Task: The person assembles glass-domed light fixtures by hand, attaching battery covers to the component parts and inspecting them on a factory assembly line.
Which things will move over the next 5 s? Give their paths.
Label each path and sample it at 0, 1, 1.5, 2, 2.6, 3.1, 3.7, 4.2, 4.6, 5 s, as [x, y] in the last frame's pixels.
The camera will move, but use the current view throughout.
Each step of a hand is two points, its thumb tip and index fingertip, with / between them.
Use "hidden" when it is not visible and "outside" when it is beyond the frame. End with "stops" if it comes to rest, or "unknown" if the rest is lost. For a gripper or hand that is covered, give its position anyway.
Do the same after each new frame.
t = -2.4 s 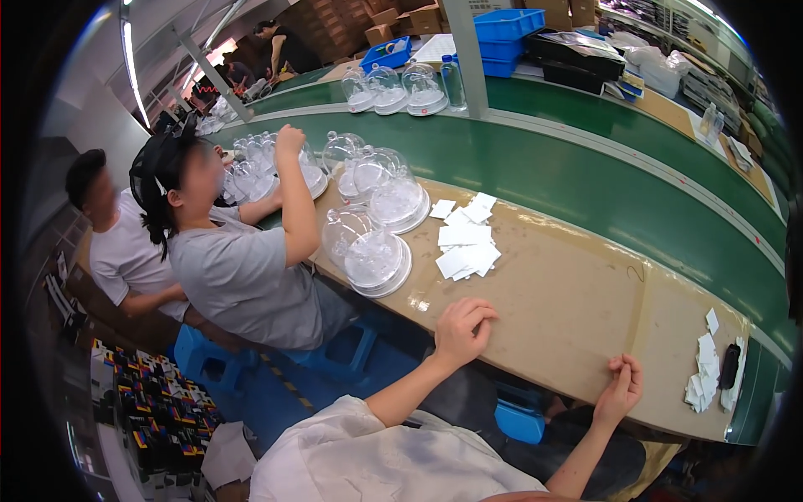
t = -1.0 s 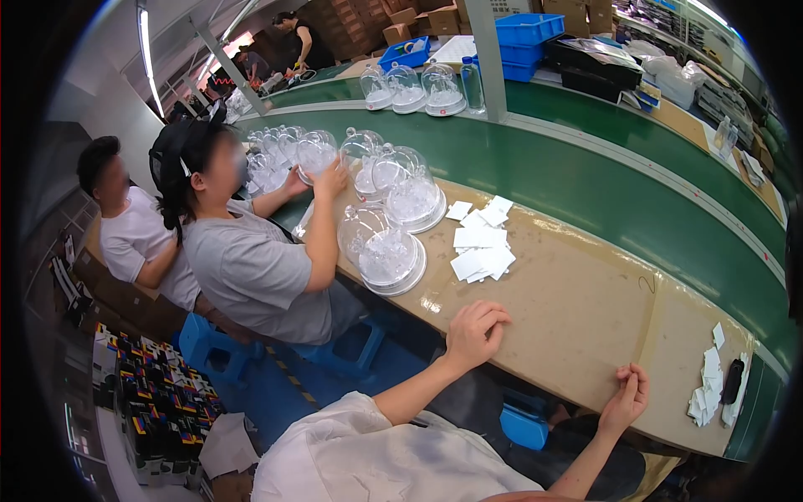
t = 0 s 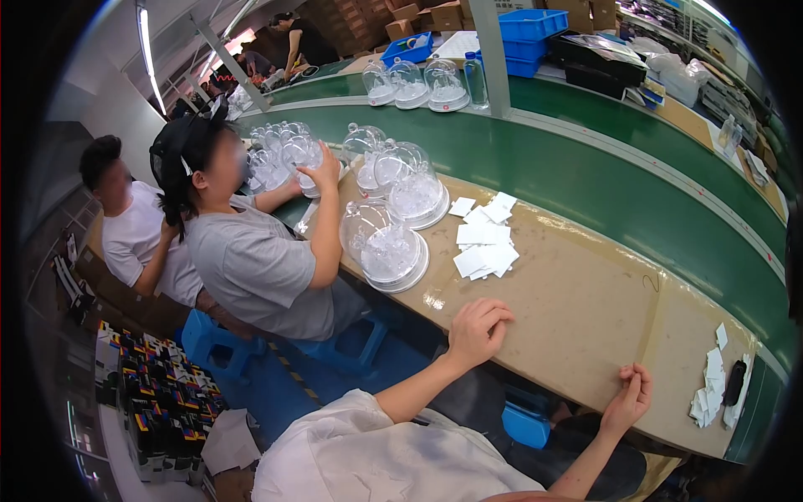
left hand: [501, 319]/[507, 319] [501, 321]/[507, 320] [483, 315]/[491, 314] [488, 317]/[495, 317] [491, 319]/[499, 318] [490, 320]/[498, 318] [486, 317]/[494, 317] [496, 316]/[503, 316] stops

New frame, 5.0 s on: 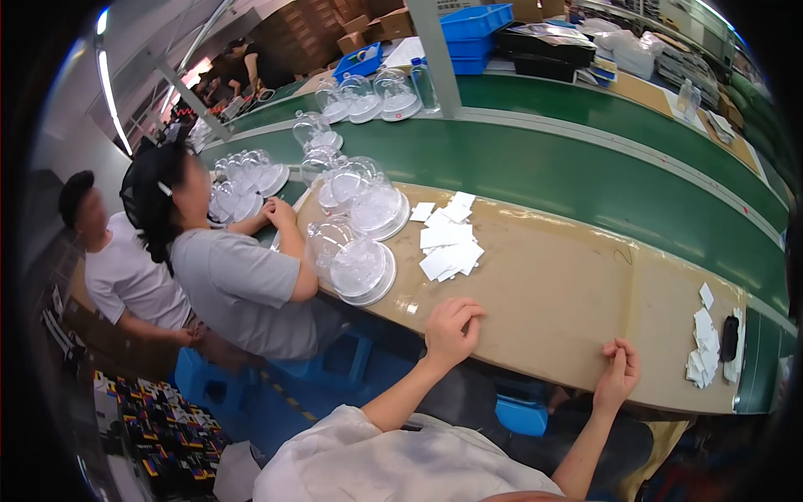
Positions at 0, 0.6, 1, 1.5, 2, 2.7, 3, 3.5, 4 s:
right hand: [621, 349]/[616, 341] [629, 345]/[625, 333] [632, 332]/[629, 322] [636, 329]/[633, 320] [624, 348]/[619, 341] stops

